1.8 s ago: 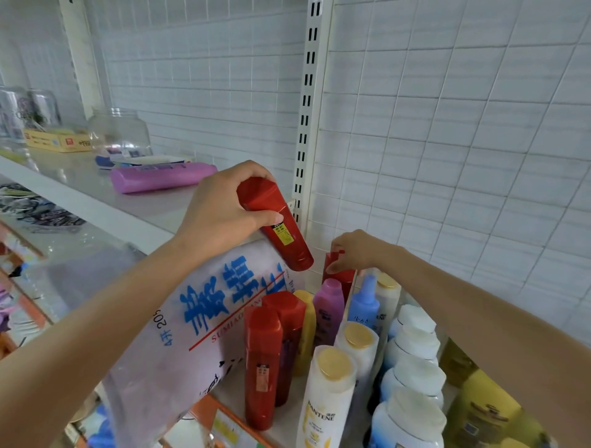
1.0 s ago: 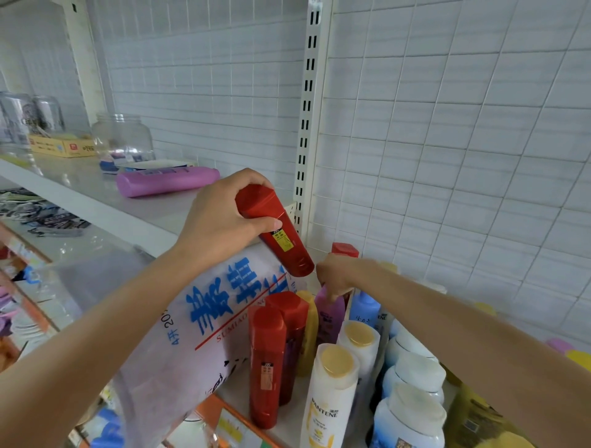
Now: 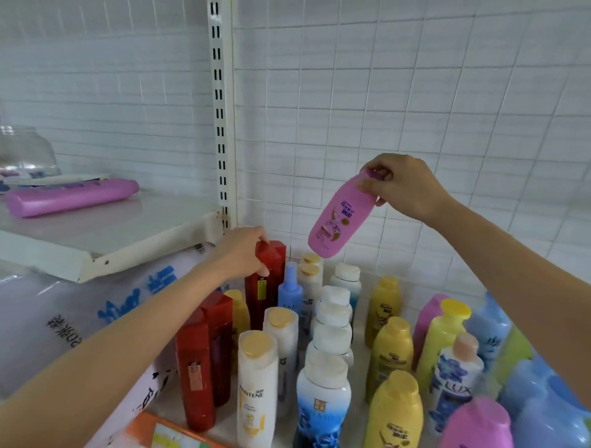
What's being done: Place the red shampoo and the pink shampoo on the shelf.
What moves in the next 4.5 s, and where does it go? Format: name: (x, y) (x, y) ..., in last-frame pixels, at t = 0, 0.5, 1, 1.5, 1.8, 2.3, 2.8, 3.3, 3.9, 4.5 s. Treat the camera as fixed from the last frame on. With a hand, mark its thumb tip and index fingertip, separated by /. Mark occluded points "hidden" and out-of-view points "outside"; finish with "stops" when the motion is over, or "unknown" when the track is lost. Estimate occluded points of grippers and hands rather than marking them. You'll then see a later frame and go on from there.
pink shampoo bottle: (344, 215) (377, 243) (468, 252) outside outside (476, 333) (438, 344) (514, 355) stops
yellow-green bottle with yellow cap: (440, 344) (440, 344) (440, 344) (444, 336) (442, 337) (422, 286) (416, 277) (536, 274) outside (571, 370)
left hand: (271, 274)/(269, 243) (262, 286)/(258, 260) (381, 264)/(377, 255) (473, 328)/(467, 304) (465, 319)/(463, 305) (445, 243)/(437, 226) (440, 232)/(432, 215) (572, 210)/(565, 191) (513, 329)/(503, 313) (480, 359)/(477, 349)
right hand: (359, 179)/(361, 173) (389, 202)/(388, 197) (486, 207)/(482, 200) outside outside (474, 300)/(464, 288) (441, 320)/(431, 305) (518, 247)/(526, 228) outside (561, 349)/(570, 320)

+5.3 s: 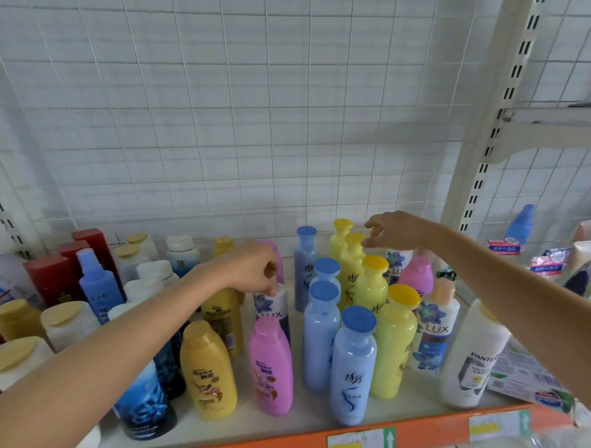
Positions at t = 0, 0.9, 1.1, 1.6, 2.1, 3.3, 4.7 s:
white and blue LUX bottle: (272, 307) (380, 185) (388, 205) (420, 276) (416, 290) hidden (437, 290)
pink shampoo bottle: (416, 276) (422, 278) (439, 243) (513, 197) (511, 208) (272, 300) (274, 316)
left hand: (275, 288)/(267, 284) (379, 142)/(362, 142) (401, 164)/(387, 160) (433, 253)/(426, 242) (422, 269)/(416, 266) (235, 285)/(234, 278) (421, 293)/(411, 287)
right hand: (358, 240)/(363, 223) (421, 270)/(418, 257) (452, 222)/(451, 210) (531, 184)/(535, 162) (527, 195)/(531, 173) (266, 291)/(265, 272) (467, 329)/(495, 310)

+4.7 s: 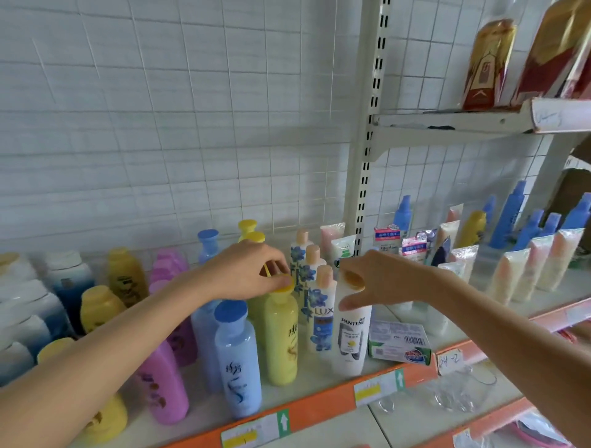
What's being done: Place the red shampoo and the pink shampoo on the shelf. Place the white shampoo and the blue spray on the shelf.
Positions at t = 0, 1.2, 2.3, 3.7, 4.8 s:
white Pantene bottle with silver label: (352, 325) outside outside outside outside
left hand: (294, 280)/(291, 275) outside outside outside outside
right hand: (335, 306)/(355, 286) (124, 271)/(120, 280) outside outside outside

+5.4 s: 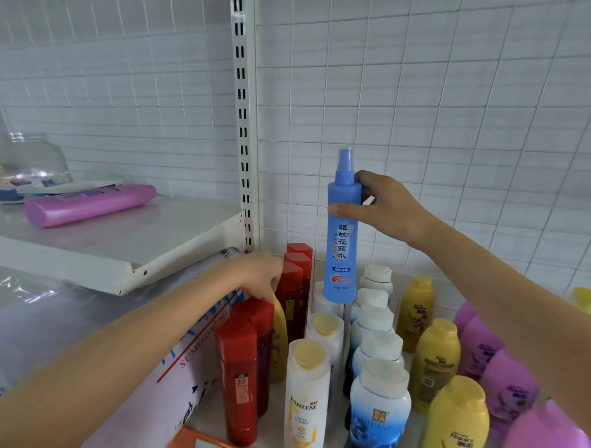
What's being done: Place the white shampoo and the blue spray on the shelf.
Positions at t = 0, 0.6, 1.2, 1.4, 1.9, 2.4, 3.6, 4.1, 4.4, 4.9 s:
tall blue spray bottle: (343, 231) (398, 219) outside outside outside outside hidden hidden hidden hidden
yellow shampoo bottle: (277, 335) (301, 198) (444, 274) (452, 303) (446, 316) (444, 320) hidden hidden hidden hidden
left hand: (275, 302)/(271, 295) (310, 125)/(296, 134) (459, 227)/(446, 225) (463, 277)/(449, 273) (448, 307)/(443, 302) (494, 274)/(491, 273) unknown
right hand: (329, 203)/(337, 191) (383, 185)/(397, 179) (541, 214)/(556, 207) (567, 236)/(579, 226) outside outside unknown

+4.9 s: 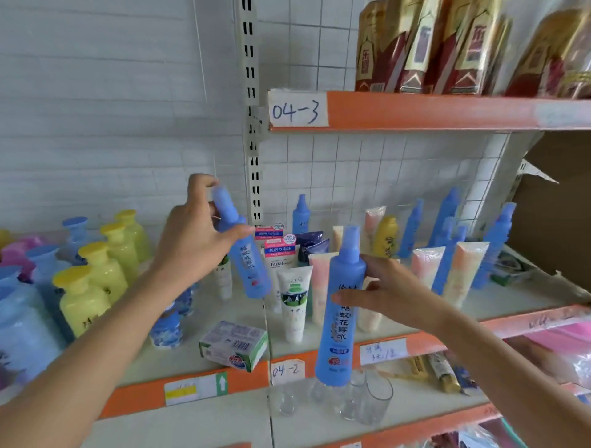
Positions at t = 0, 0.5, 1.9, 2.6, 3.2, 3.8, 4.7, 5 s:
tall blue spray bottle: (341, 309) outside (556, 224) (490, 229) stops
small blue spray bottle: (243, 246) (459, 278) (520, 223) (515, 224) (511, 218) (479, 202) (426, 234) (427, 231)
left hand: (255, 224)/(221, 185) (456, 256)/(440, 217) (527, 215)/(522, 189) (528, 212)/(526, 187) (532, 202)/(527, 178) (496, 209)/(491, 196) (466, 254)/(465, 254) (469, 253)/(468, 253)
right hand: (330, 295)/(332, 281) (536, 356)/(550, 346) (535, 219)/(545, 213) (471, 217)/(462, 208) (505, 186)/(499, 183) (488, 198)/(492, 177) (434, 220)/(440, 216) (439, 212)/(439, 214)

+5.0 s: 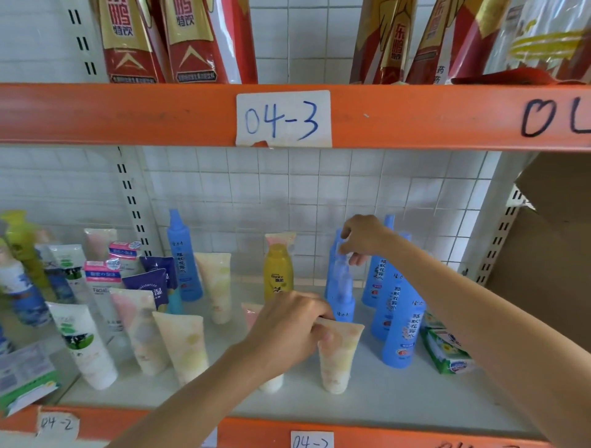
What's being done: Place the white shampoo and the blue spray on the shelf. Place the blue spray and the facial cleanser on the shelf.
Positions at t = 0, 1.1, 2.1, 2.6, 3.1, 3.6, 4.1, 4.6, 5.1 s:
small blue spray bottle: (341, 272) (330, 308) stops
peach facial cleanser tube: (338, 355) (284, 266) (209, 301) (212, 302) (214, 303) (211, 302) (197, 293) stops
tall blue spray bottle: (183, 257) (183, 257) (183, 257) (183, 257) (180, 239) (221, 220) (340, 235) (428, 332) (425, 341)
left hand: (327, 323)/(332, 322) (258, 311)/(265, 295) (180, 286)/(191, 283) (182, 275)/(193, 275) (176, 271)/(190, 273) (172, 280)/(184, 284) (282, 287)/(279, 284) (357, 283)/(347, 264) (358, 291)/(350, 278)
right hand: (341, 250)/(344, 253) (291, 254)/(302, 252) (210, 286)/(214, 283) (193, 236)/(195, 222) (171, 247)/(176, 226) (219, 214)/(233, 193) (349, 236)/(379, 207) (424, 307)/(427, 262) (422, 320)/(418, 284)

